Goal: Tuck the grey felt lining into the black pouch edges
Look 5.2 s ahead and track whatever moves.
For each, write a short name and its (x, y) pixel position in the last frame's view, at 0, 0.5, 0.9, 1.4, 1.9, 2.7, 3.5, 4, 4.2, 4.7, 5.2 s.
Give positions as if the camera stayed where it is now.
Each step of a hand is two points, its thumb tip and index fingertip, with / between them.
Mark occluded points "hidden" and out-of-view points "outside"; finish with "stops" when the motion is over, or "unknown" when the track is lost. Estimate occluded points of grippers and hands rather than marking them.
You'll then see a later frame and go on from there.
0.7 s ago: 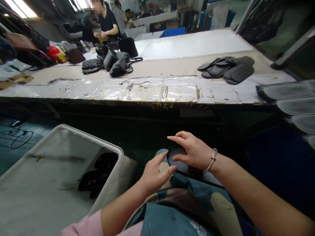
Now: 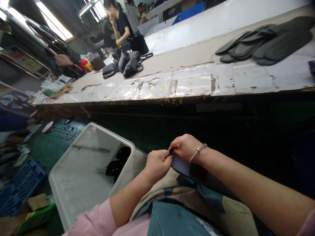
black pouch with hinged white insert: (197, 172) (196, 173) (198, 170) (196, 172) (204, 169) (204, 168) (202, 166) (203, 169) (203, 169) (204, 168) (205, 167)
left hand: (170, 155)/(165, 165) (172, 157)/(166, 160) (174, 153)/(168, 159) (173, 155)/(170, 157) (174, 150)/(168, 155) (174, 151)/(170, 155) (194, 148)/(191, 150) (196, 151)/(201, 150) (197, 152)/(201, 152) (182, 155)/(188, 147) (179, 174)/(180, 173)
right hand: (175, 149)/(168, 151) (175, 149)/(170, 151) (175, 148)/(170, 149) (176, 147)/(170, 149) (266, 178)/(279, 196) (261, 188)/(264, 199) (231, 158)/(226, 160) (233, 162)/(225, 153) (240, 163)/(229, 158) (270, 189)/(266, 183) (246, 207)/(235, 197)

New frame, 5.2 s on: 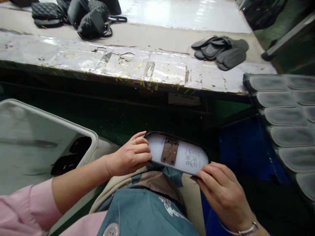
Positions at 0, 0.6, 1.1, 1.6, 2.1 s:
left hand: (151, 162)/(152, 161) (146, 162)/(149, 167) (138, 147)/(134, 148) (142, 145)/(133, 151) (153, 143)/(152, 129)

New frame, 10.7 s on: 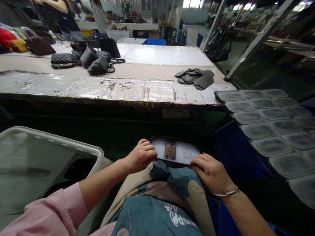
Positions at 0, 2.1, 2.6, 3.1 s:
black pouch with hinged white insert: (174, 151) hidden hidden (161, 147)
right hand: (192, 165)/(192, 167) outside outside outside

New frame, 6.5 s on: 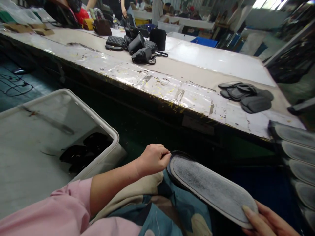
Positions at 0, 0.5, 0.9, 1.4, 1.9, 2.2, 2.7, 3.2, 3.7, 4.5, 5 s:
black pouch with hinged white insert: (207, 187) (206, 187) (202, 185) (188, 176) (187, 175) (191, 174) (185, 171) (183, 172) stops
grey oval felt lining: (213, 188) (210, 187) (206, 185) (204, 181) (212, 186) (223, 189) (205, 179) (203, 179) stops
left hand: (170, 156)/(172, 158) (169, 165)/(173, 159) (167, 168)/(171, 156) (228, 197)/(245, 190) (245, 222)/(254, 201) (247, 235)/(266, 206) (232, 227)/(230, 202) (233, 221)/(234, 201) (233, 218)/(228, 201) (228, 217)/(229, 203) (228, 214)/(229, 203)

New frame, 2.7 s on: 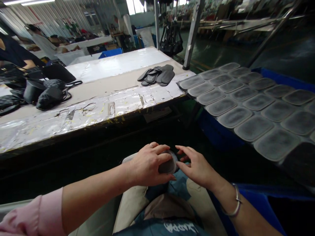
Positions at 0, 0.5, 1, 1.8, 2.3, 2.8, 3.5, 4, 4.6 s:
black pouch with hinged white insert: (150, 165) (150, 166) (152, 166) (151, 168) (151, 167) (151, 168) (154, 167) (153, 166) (155, 170)
left hand: (174, 180)/(171, 162) (175, 174)/(174, 158) (174, 172)/(172, 161) (172, 174)/(172, 163) (171, 173)/(172, 162) (171, 171)/(172, 161) (172, 170)/(173, 162) (166, 168)/(172, 161) (157, 182)/(169, 175)
right hand: (178, 162)/(175, 148) (182, 163)/(178, 156) (183, 164)/(176, 152) (174, 149)/(169, 149) (167, 145)/(171, 150) (179, 155)/(179, 156) (181, 171)/(189, 178) (185, 178)/(175, 171) (185, 181)/(178, 180)

